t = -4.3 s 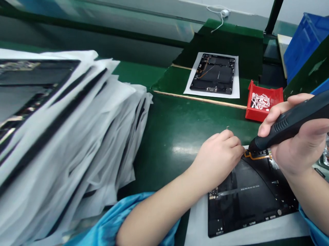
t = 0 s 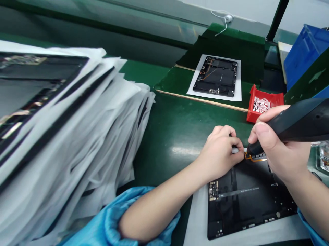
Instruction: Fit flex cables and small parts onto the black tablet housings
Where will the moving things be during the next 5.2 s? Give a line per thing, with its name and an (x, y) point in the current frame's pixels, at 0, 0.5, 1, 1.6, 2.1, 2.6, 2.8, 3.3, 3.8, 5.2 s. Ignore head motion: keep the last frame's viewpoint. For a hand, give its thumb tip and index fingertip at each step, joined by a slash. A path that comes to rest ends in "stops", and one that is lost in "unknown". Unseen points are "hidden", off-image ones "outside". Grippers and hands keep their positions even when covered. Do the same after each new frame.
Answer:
black electric screwdriver: (293, 124) (293, 125) (295, 125) (313, 121) outside (275, 99) (270, 103) (273, 109) outside outside
right hand: (252, 124)/(261, 122) (245, 129)/(255, 124) (244, 129)/(253, 125) (266, 116)/(271, 113) (305, 48)/(309, 57) (243, 93)/(251, 94) (241, 97)/(248, 97) (245, 100)/(252, 100) (327, 107)/(320, 105) unknown

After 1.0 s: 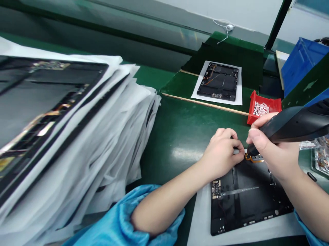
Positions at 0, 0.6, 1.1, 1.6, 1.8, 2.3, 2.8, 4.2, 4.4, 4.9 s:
black electric screwdriver: (290, 127) (304, 124) (323, 84) (274, 105) (269, 109) (271, 113) (325, 129) outside outside outside
right hand: (247, 130)/(255, 127) (266, 119)/(271, 117) (297, 67)/(301, 73) (247, 99)/(252, 100) (244, 103)/(250, 103) (248, 106)/(253, 105) (314, 112)/(310, 111) outside outside outside

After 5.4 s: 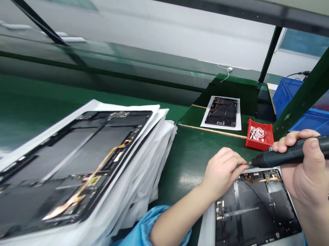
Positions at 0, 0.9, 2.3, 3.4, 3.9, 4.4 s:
black electric screwdriver: (295, 152) (296, 149) (296, 148) (269, 156) stops
left hand: (248, 164)/(246, 165) (247, 165)/(247, 165) (246, 164)/(248, 167) (236, 174)/(237, 177) stops
right hand: (309, 138)/(302, 138) (309, 132)/(300, 133) (314, 130)/(306, 133) (252, 152)/(257, 152) stops

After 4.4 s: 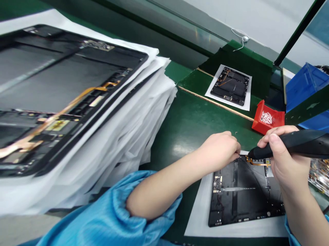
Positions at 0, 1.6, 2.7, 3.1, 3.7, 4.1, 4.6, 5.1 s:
black electric screwdriver: (293, 143) (287, 137) hidden hidden outside outside stops
thin black pry tool: hidden hidden (308, 197) (308, 197) (308, 197) (308, 197) (308, 197) (313, 187)
left hand: (236, 155)/(236, 157) (235, 154)/(237, 156) (242, 154)/(240, 158) (242, 155)/(241, 158) (245, 153)/(242, 156) (243, 154)/(241, 155) (242, 153)/(242, 157) (242, 154)/(243, 157)
right hand: (268, 136)/(272, 137) (258, 130)/(261, 131) unknown

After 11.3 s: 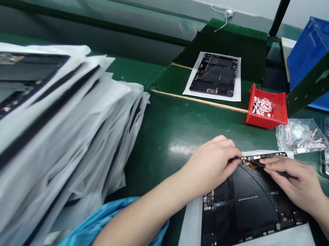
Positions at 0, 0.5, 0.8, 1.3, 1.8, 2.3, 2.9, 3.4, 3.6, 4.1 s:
thin black pry tool: (266, 166) (272, 165) (273, 164) hidden hidden hidden hidden hidden hidden hidden
left hand: (239, 159)/(242, 160) (249, 189)/(252, 177) (247, 188)/(250, 170) (246, 190)/(250, 168) stops
right hand: (269, 171)/(264, 172) (269, 167)/(265, 166) (272, 164)/(269, 165) (268, 161)/(256, 157) (265, 163)/(256, 162) (264, 161)/(255, 162) (266, 160)/(256, 160) (264, 160)/(254, 161) stops

